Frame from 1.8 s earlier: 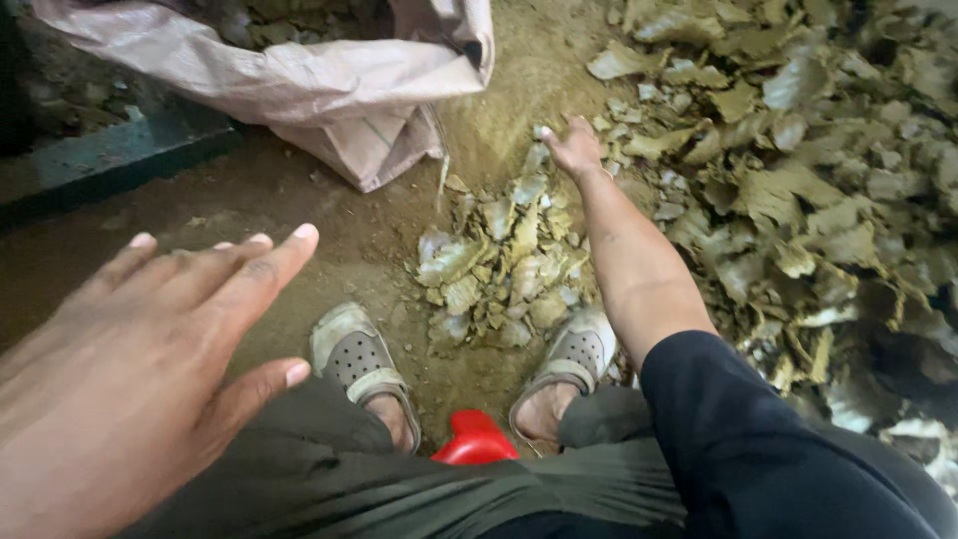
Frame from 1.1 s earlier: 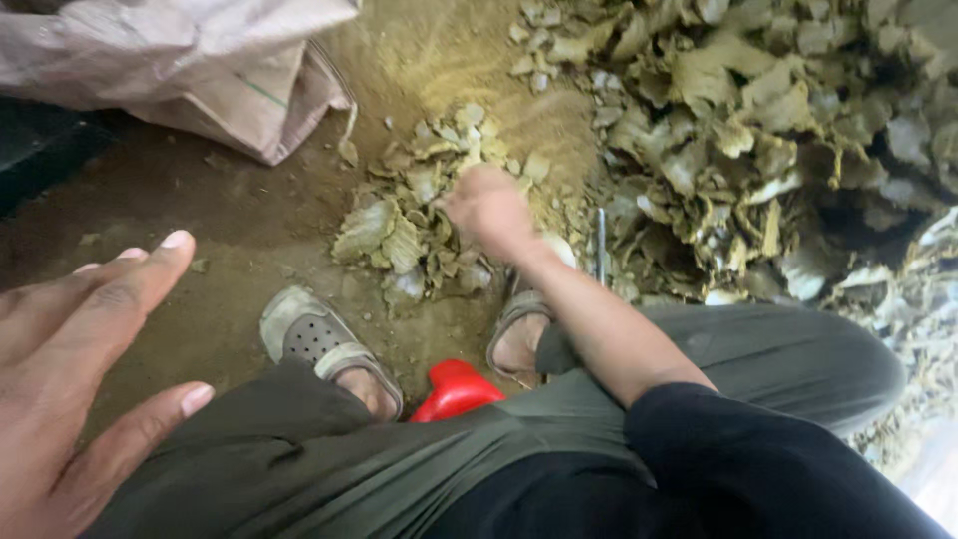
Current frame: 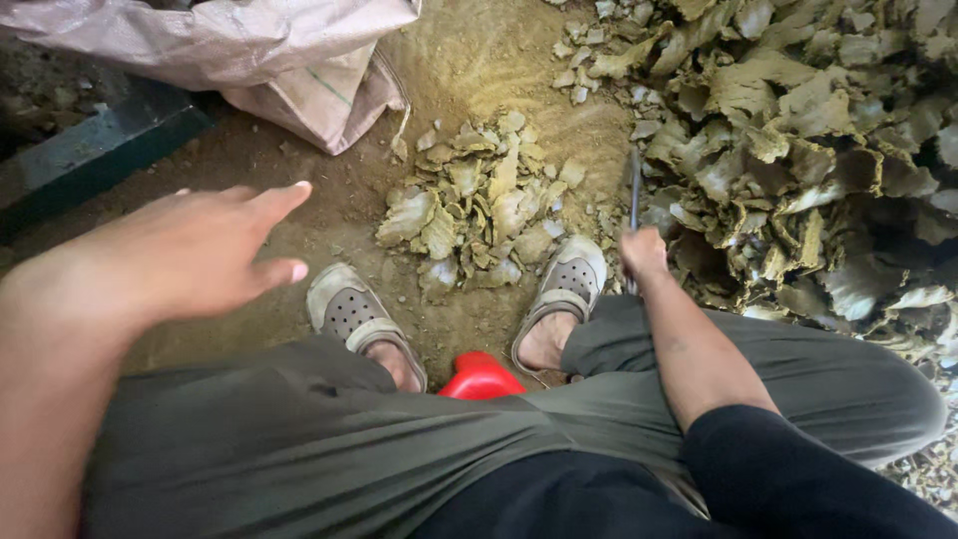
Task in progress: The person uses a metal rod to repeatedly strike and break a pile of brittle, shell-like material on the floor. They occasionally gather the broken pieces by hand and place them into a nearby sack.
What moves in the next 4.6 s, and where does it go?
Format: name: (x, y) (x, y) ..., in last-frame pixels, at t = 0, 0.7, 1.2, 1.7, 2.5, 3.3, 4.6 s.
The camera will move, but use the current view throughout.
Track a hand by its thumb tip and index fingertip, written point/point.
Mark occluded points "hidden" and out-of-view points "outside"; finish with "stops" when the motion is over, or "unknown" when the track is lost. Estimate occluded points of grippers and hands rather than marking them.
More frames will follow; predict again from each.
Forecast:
metal rod: (635, 214) (517, 233) (501, 236) (488, 230) (478, 220) (484, 180) (437, 213)
large tan shell-like flake: (404, 217) (404, 217) (390, 213) (371, 198) (379, 199) (374, 193) (341, 193)
left hand: (299, 270)/(297, 179) (414, 232)/(384, 214) (399, 238)/(386, 237) (378, 218)/(375, 222) (386, 222)/(381, 222) (385, 218)/(376, 218) (343, 208)/(338, 203)
right hand: (621, 227)/(622, 246) (519, 280)/(515, 309) (513, 284)/(507, 312) (499, 275)/(500, 307) (502, 260)/(514, 290) (504, 222)/(505, 254) (472, 247)/(485, 272)

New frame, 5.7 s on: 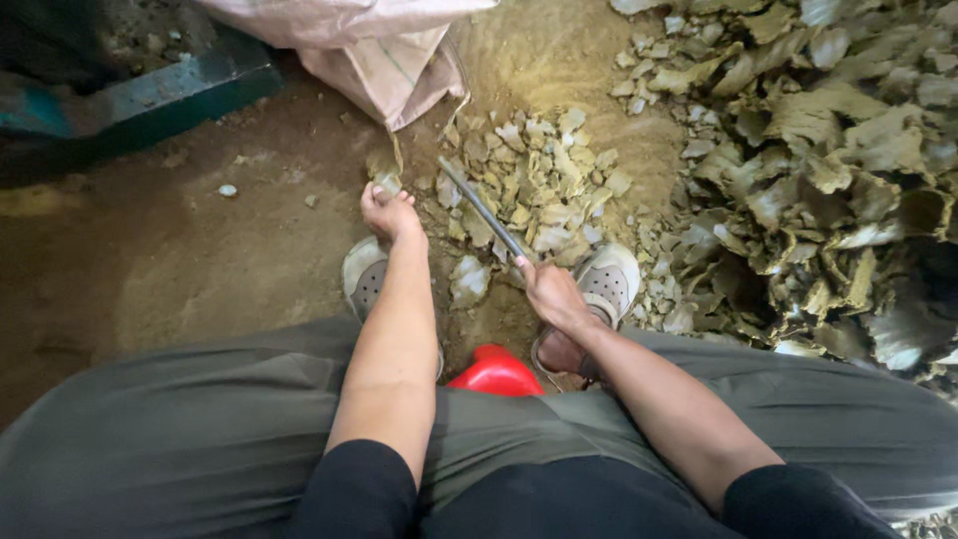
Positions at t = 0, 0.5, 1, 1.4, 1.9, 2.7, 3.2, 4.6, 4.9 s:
metal rod: (488, 217) (506, 211) (496, 209) (517, 203) (500, 205) (512, 193) (494, 213) (501, 215) (496, 244)
large tan shell-like flake: (385, 171) (408, 163) (443, 170) (464, 176) (457, 185) hidden hidden hidden hidden
ridged olive flake: (476, 226) (476, 226) (476, 226) (476, 226) (476, 226) (479, 224) (467, 228) (453, 200) hidden
left hand: (380, 196)/(375, 189) (403, 195)/(388, 179) (443, 192)/(436, 183) (456, 188)/(449, 186) (456, 193)/(450, 198) (469, 231)/(453, 235) (459, 226)/(446, 228) (455, 199)/(464, 204) (463, 258)/(443, 256)
right hand: (519, 261)/(535, 288) (530, 252)/(543, 277) (527, 249)/(539, 276) (533, 242)/(537, 268) (527, 246)/(534, 272) (529, 239)/(534, 264) (519, 252)/(530, 277) (519, 265)/(521, 272) (519, 285)/(526, 306)

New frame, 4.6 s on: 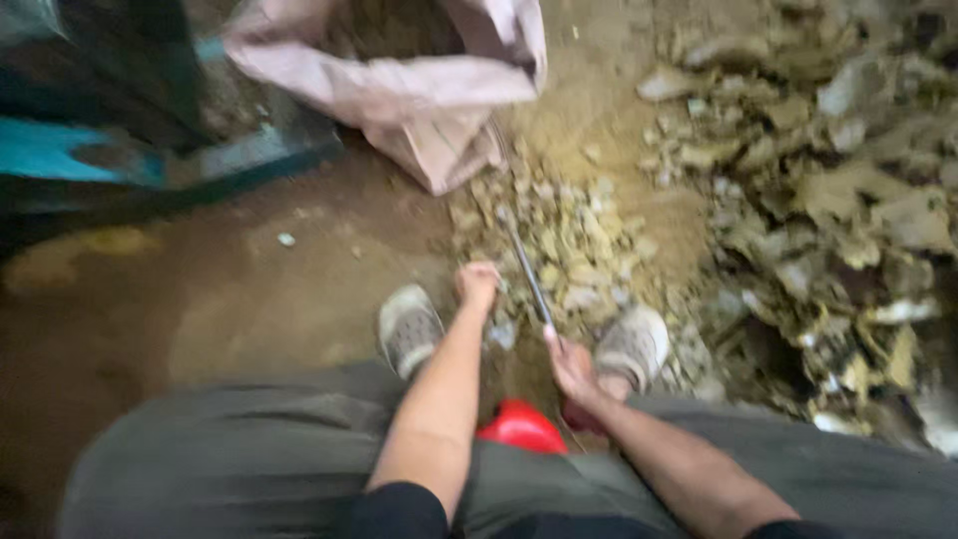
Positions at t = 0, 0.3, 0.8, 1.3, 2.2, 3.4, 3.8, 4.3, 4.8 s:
metal rod: (531, 284) (525, 312) (536, 307) (540, 288) (510, 314) (531, 294) (536, 297) (515, 303) (558, 286)
pale gray and tan flake: (501, 332) (501, 332) (486, 332) (442, 242) (428, 241) (486, 265) (482, 273) hidden hidden
left hand: (489, 267)/(497, 272) (493, 322)/(474, 320) (494, 353)/(483, 341) (442, 270)/(442, 265) (419, 251)/(415, 252) (490, 272)/(479, 275) (486, 272)/(477, 272) (484, 273)/(487, 266) (521, 292)/(517, 281)
right hand: (547, 333)/(548, 340) (546, 353)/(552, 375) (550, 355)/(554, 376) (550, 353)/(556, 380) (530, 353)/(539, 379) (552, 338)/(559, 368) (547, 341)/(551, 366) (536, 347)/(537, 356) (565, 342)/(562, 371)

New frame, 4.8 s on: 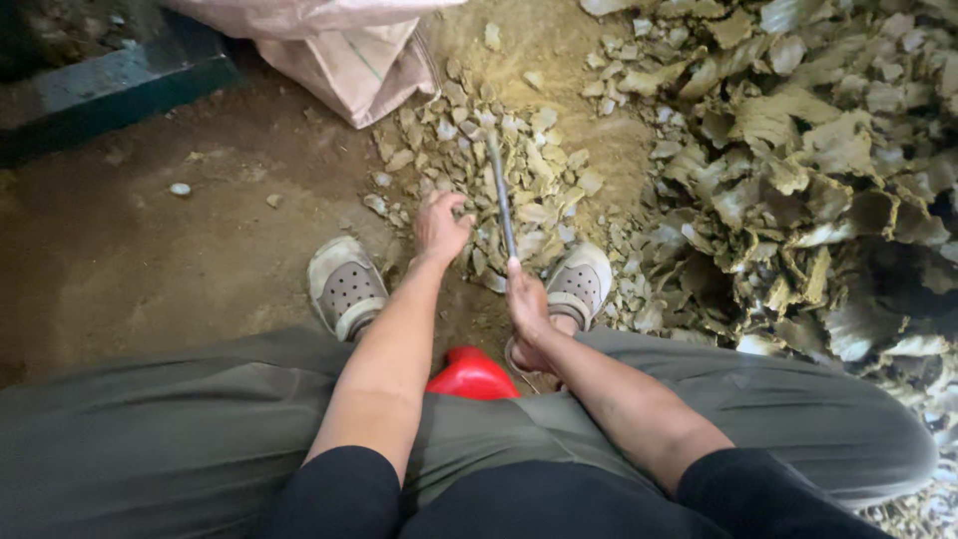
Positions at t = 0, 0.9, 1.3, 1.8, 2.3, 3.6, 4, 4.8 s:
metal rod: (504, 207) (559, 203) (595, 189) (571, 225) (579, 163) (509, 182) (498, 210) (488, 207)
small tan shell-like chip: hidden hidden hidden (474, 181) (438, 181) (446, 184) (431, 182) (456, 174)
left hand: (466, 215)/(461, 204) (526, 272)/(537, 242) (530, 272)/(538, 234) (486, 202)/(463, 172) (442, 194)/(422, 180) (442, 197)/(435, 198) (429, 185)/(417, 182) (441, 185)/(431, 179)
right hand: (514, 265)/(512, 294) (559, 245)/(549, 279) (585, 239)/(566, 269) (560, 254)/(545, 282) (573, 204)/(559, 241) (515, 238)/(516, 269) (511, 260)/(513, 287) (500, 265)/(504, 290)

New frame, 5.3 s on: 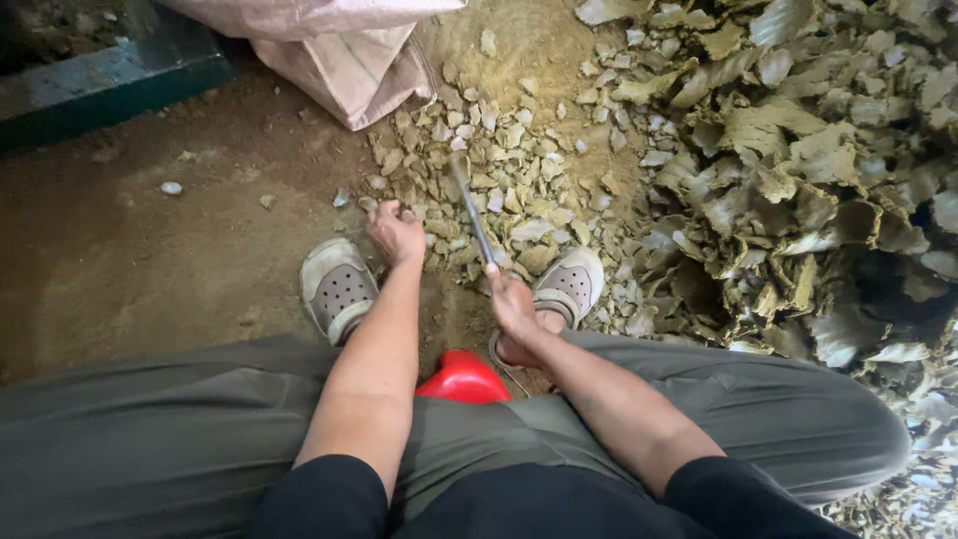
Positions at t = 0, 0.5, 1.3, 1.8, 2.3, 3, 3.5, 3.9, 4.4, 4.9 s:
metal rod: (476, 222) (474, 238) (492, 235) (599, 192) (567, 194) (476, 200) (487, 221) (500, 210) (469, 230) (481, 216)
left hand: (407, 209)/(398, 203) (397, 210)/(396, 204) (387, 222)/(376, 217) (547, 244)/(555, 205) (494, 196)/(488, 191) (389, 172)/(382, 171) (404, 172)/(395, 169) (422, 183)/(420, 177) (431, 196)/(429, 189) (396, 181)/(391, 168)
right hand: (493, 266)/(493, 282) (485, 283)/(487, 302) (506, 277)/(506, 301) (583, 244)/(565, 274) (558, 244)/(550, 271) (492, 253)/(491, 284) (505, 266)/(506, 295) (514, 263)/(509, 288) (493, 271)/(497, 293) (497, 268)/(498, 294)

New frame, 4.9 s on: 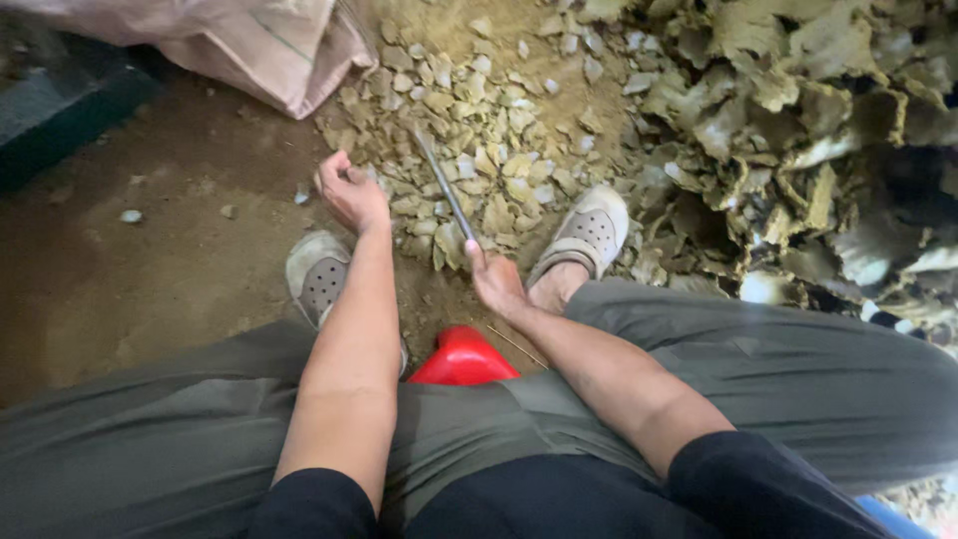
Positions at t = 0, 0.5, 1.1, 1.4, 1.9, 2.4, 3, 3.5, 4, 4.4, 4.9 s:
metal rod: (449, 195) (504, 171) (615, 135) (627, 142) (479, 148) (473, 165) (457, 190) (473, 186) (490, 179) (493, 192) (475, 204)
flat yellowish flake: hidden hidden hidden (431, 145) (388, 163) (363, 146) (354, 134) (360, 131) (405, 150) stops
left hand: (355, 175)/(346, 162) (425, 176)/(423, 169) (502, 208)/(505, 193) (451, 159)/(441, 160) (378, 165)/(371, 161) (366, 171)/(357, 167) (358, 152)/(349, 148) (362, 151)/(354, 147) (392, 164)/(387, 157) (392, 176)/(386, 180) (430, 261)/(424, 221)
right hand: (474, 246)/(483, 272) (500, 232)/(495, 266) (592, 190)/(579, 223) (600, 210)/(590, 248) (495, 222)/(492, 265) (484, 233)/(481, 268) (477, 237)/(478, 275) (484, 237)/(482, 277) (484, 241)/(478, 274) (482, 247)/(478, 264) (467, 254)/(459, 281)

